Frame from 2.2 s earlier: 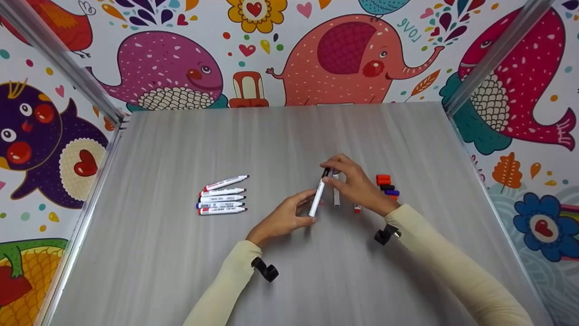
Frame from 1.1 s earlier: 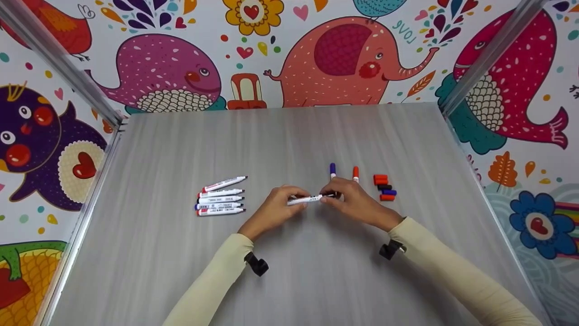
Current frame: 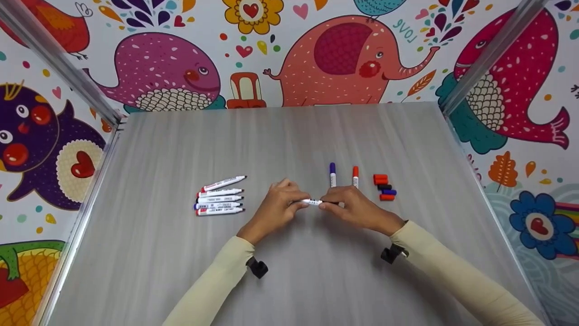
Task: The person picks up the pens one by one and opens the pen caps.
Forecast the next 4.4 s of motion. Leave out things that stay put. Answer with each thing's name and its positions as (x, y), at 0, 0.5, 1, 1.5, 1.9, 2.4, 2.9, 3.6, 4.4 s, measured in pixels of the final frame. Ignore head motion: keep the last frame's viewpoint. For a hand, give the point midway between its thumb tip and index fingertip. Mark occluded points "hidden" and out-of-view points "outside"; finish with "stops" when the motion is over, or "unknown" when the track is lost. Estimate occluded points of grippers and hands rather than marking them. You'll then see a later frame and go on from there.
white marker with black tip: (308, 202) (306, 202) (305, 203) (306, 204) (308, 204) (310, 205) (277, 172) (249, 159) (219, 164)
black marker cap: (331, 203) hidden hidden hidden hidden hidden hidden (379, 175) (381, 170)
left hand: (310, 206) (309, 208) (308, 211) (309, 210) (310, 210) (310, 213) (271, 187) (243, 173) (219, 173)
right hand: (317, 213) (318, 216) (318, 219) (319, 217) (321, 217) (322, 220) (359, 201) (372, 182) (377, 177)

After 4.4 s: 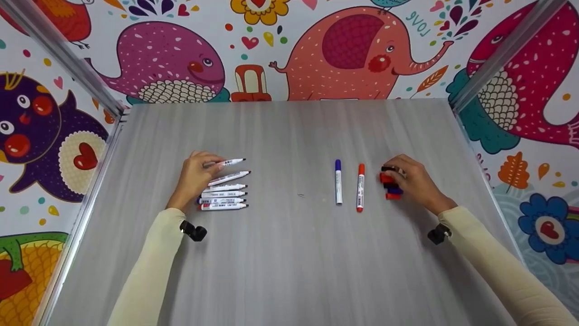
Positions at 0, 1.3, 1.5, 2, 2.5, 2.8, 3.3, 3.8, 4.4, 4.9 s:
white marker with black tip: (224, 163) (227, 171) (227, 173) (227, 174) stops
left hand: (223, 168) (226, 177) (226, 179) (224, 177) (224, 172) (233, 173) (250, 176) (274, 183) (294, 191) (309, 197)
right hand: (384, 176) (383, 176) (384, 176) (382, 175) (383, 171) (381, 170) (376, 169) (366, 168) (354, 169) (346, 169)

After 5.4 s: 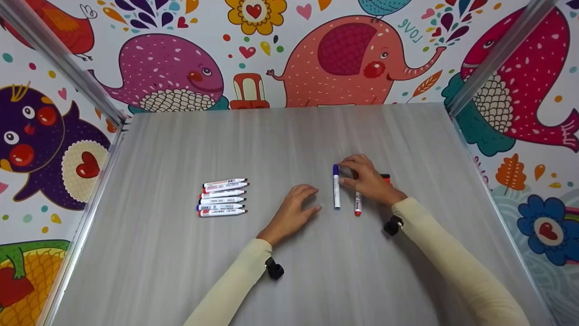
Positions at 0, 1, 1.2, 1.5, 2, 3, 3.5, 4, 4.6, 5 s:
white marker with blue tip: (337, 191) (327, 190) (325, 191) (322, 194) (319, 195) (312, 199) (306, 202) stops
blue marker cap: (336, 169) (340, 176) (343, 179) (343, 183) (342, 187) (334, 196) (331, 200) (330, 201) (330, 200) (344, 193)
left hand: (319, 203) (323, 205) (322, 204) (320, 203) (316, 203) (309, 206) (303, 208) (303, 208) stops
right hand: (338, 178) (334, 185) (334, 189) (333, 194) (332, 199) (325, 207) (321, 210) stops

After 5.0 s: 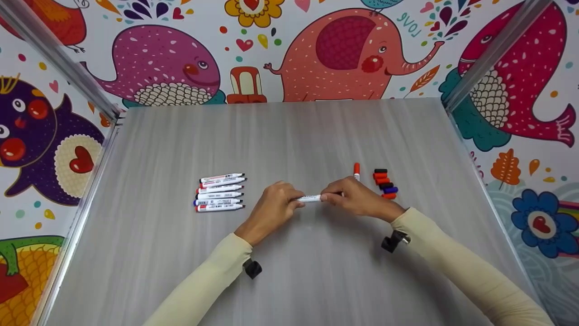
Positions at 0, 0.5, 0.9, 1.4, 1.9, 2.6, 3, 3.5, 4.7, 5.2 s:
white marker with blue tip: (306, 199) (271, 187) (265, 181) (255, 177) (240, 170) (230, 166) (226, 168) (225, 171) (225, 166) (225, 166)
blue marker cap: (342, 188) (360, 178) (375, 170) (377, 168) stops
left hand: (305, 206) (266, 194) (261, 187) (251, 182) (238, 176) (229, 171) (224, 173) (223, 176) (224, 171) (253, 176)
right hand: (321, 206) (351, 183) (368, 179) (371, 176) (374, 175) (377, 170) stops

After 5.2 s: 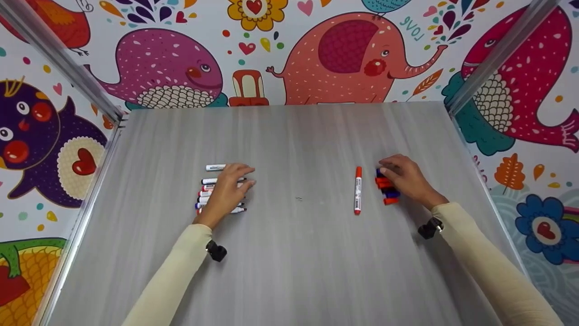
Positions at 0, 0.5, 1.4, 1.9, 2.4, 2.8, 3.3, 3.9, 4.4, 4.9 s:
white marker with red tip: (358, 195) (358, 195) (358, 195) (358, 195) (352, 196) (345, 198) (338, 199) (332, 196) (324, 196) (317, 198)
red marker cap: (358, 171) (358, 171) (358, 171) (358, 171) (360, 175) (360, 182) (358, 185) (353, 189) (345, 192) (340, 194)
left hand: (254, 180) (279, 190) (317, 204) (334, 206) (341, 207) (341, 208) (338, 205) (328, 204) (317, 203) (311, 204)
right hand: (379, 171) (371, 177) (362, 178) (361, 179) (358, 184) (355, 191) (352, 196) (347, 198) (339, 200) (333, 202)

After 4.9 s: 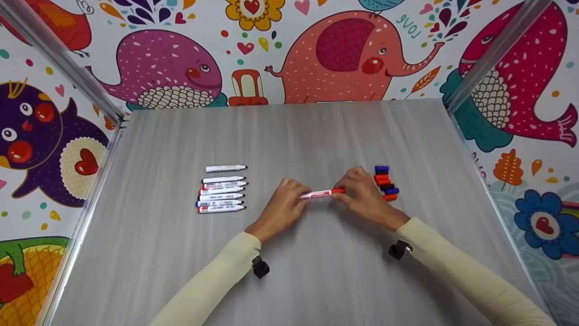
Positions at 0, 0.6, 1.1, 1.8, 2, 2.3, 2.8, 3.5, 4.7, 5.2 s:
white marker with red tip: (316, 195) (308, 194) (304, 193) (303, 195) (302, 197) (302, 197) (295, 194) (254, 184) (233, 171) (226, 164)
red marker cap: (338, 191) (332, 191) (328, 192) (326, 196) (328, 195) (332, 194) (339, 191) (373, 172) (374, 168) (379, 162)
left hand: (310, 201) (303, 201) (302, 200) (300, 201) (299, 202) (299, 205) (283, 200) (250, 188) (228, 175) (223, 170)
right hand: (332, 199) (325, 201) (320, 202) (316, 205) (315, 206) (314, 207) (339, 196) (370, 179) (371, 175) (377, 169)

